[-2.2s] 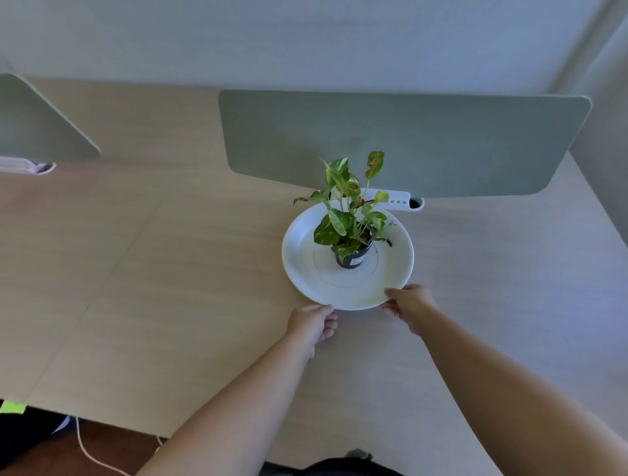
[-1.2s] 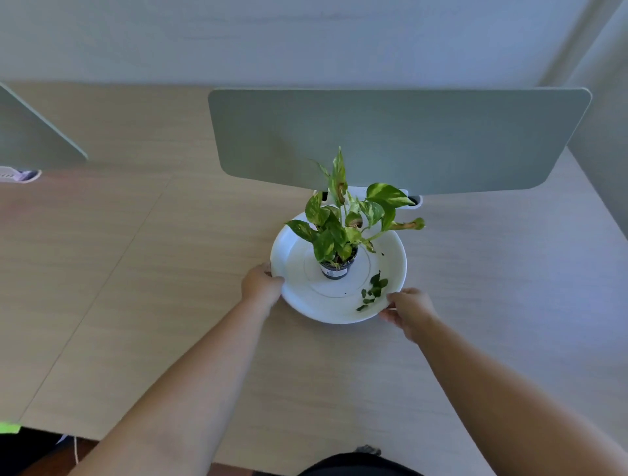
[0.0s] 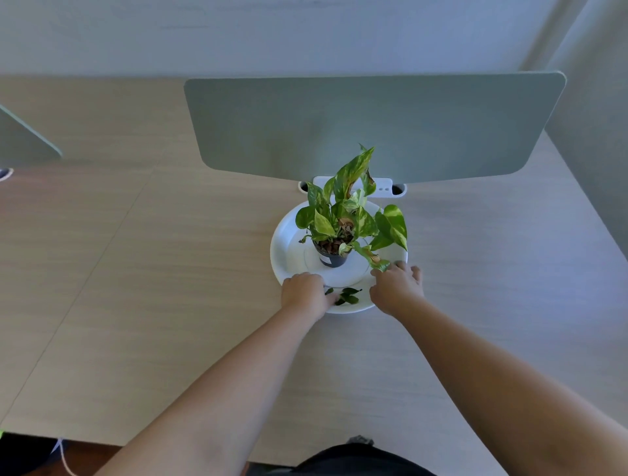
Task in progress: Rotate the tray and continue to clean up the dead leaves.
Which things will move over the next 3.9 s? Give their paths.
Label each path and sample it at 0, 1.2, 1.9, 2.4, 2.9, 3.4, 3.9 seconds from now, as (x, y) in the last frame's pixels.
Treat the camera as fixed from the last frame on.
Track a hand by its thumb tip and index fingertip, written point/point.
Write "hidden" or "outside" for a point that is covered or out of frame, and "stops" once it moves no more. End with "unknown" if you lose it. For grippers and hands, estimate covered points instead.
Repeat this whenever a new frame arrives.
bunch of small dark leaves: (350, 294) (350, 294) (336, 294) (359, 283) (347, 298) (357, 280) (353, 292)
bunch of small dark leaves: (333, 296) (329, 293) (320, 292) (318, 291) (319, 298) (311, 288) (303, 277)
left hand: (338, 292)/(319, 297) (323, 291)/(314, 285) (313, 281)/(308, 276) (303, 283)/(308, 283) (314, 293)/(309, 286) (298, 284)/(306, 283) (297, 274)/(305, 273)
right hand: (380, 284)/(375, 276) (379, 288)/(368, 292) (339, 296)/(351, 294) (366, 278)/(365, 281) (354, 292)/(360, 290) (356, 288)/(359, 279) (361, 296)/(358, 290)

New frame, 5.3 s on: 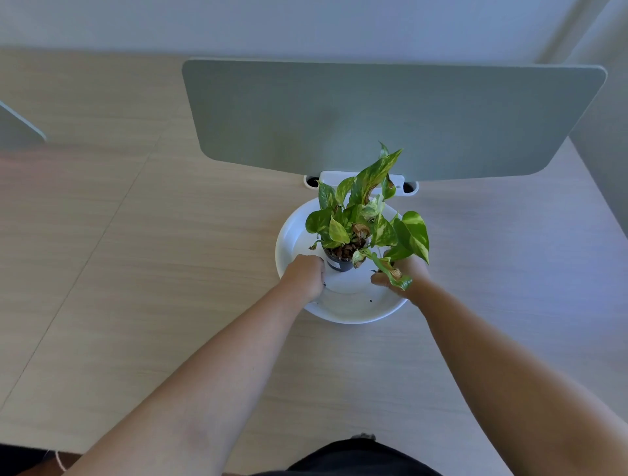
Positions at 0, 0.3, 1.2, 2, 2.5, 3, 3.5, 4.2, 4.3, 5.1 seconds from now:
bunch of small dark leaves: (376, 273) (369, 295) (408, 277) outside outside hidden hidden hidden hidden hidden
bunch of small dark leaves: (324, 286) (323, 283) (376, 295) outside outside hidden hidden hidden hidden hidden
left hand: (317, 283)/(320, 283) (318, 284)/(323, 280) (375, 296)/(378, 291) outside outside outside (504, 373)/(520, 375) (322, 308)/(324, 300) (312, 304)/(313, 293) (307, 299)/(291, 293)
right hand: (376, 278)/(389, 273) (376, 302)/(376, 299) (405, 291)/(424, 289) outside outside outside (564, 397)/(555, 377) (390, 317)/(388, 314) (386, 314)/(385, 314) (350, 341)/(352, 332)

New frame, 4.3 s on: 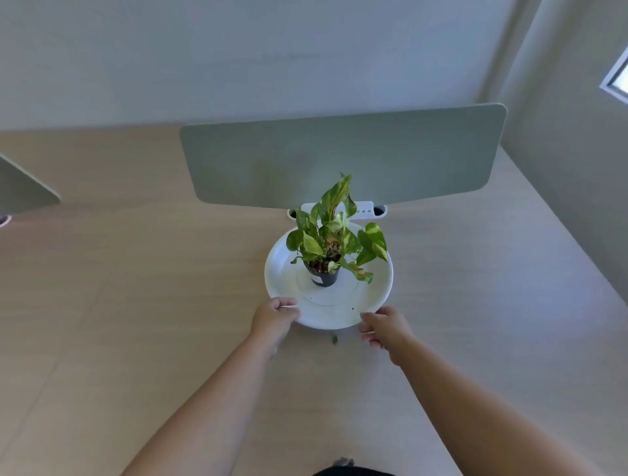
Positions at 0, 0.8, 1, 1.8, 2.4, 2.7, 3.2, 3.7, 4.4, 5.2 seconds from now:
single small green leaf: (335, 339) (335, 339) (330, 339) (350, 336) (357, 334) (369, 328) (462, 371) hidden hidden hidden
left hand: (298, 313)/(298, 305) (295, 312)/(280, 307) (295, 311)/(297, 307) (349, 303)/(350, 298) (340, 296)/(349, 295) (347, 294)/(344, 302) (458, 359)/(458, 365) (530, 429)/(527, 437) outside outside
right hand: (365, 317)/(365, 318) (336, 346)/(338, 339) (333, 342)/(331, 340) (357, 338)/(356, 345) (361, 337)/(360, 341) (371, 330)/(368, 339) (460, 373)/(460, 378) outside outside outside

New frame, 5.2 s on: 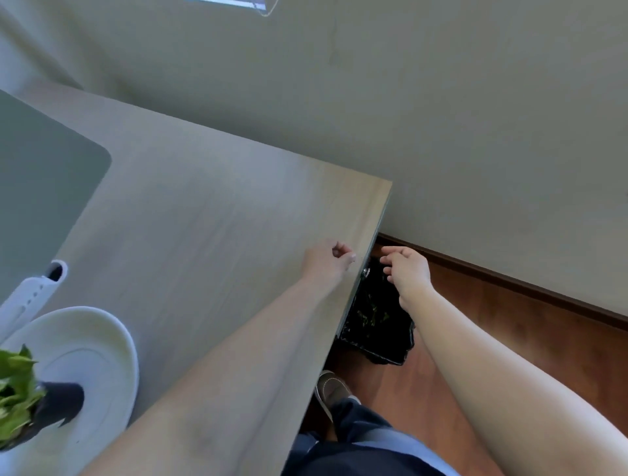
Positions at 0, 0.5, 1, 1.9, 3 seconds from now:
white round tray: (54, 398) (54, 398) (54, 398) (73, 389) (62, 374)
potted pothos plant: (24, 402) (24, 402) (24, 402) (20, 372) (9, 355)
left hand: (351, 255)/(351, 257) (213, 306)/(217, 306) (87, 438)/(98, 436) outside outside
right hand: (394, 257)/(382, 251) (262, 274)/(247, 277) (160, 350)/(150, 354) (132, 331)/(129, 325) (96, 300)/(100, 290)

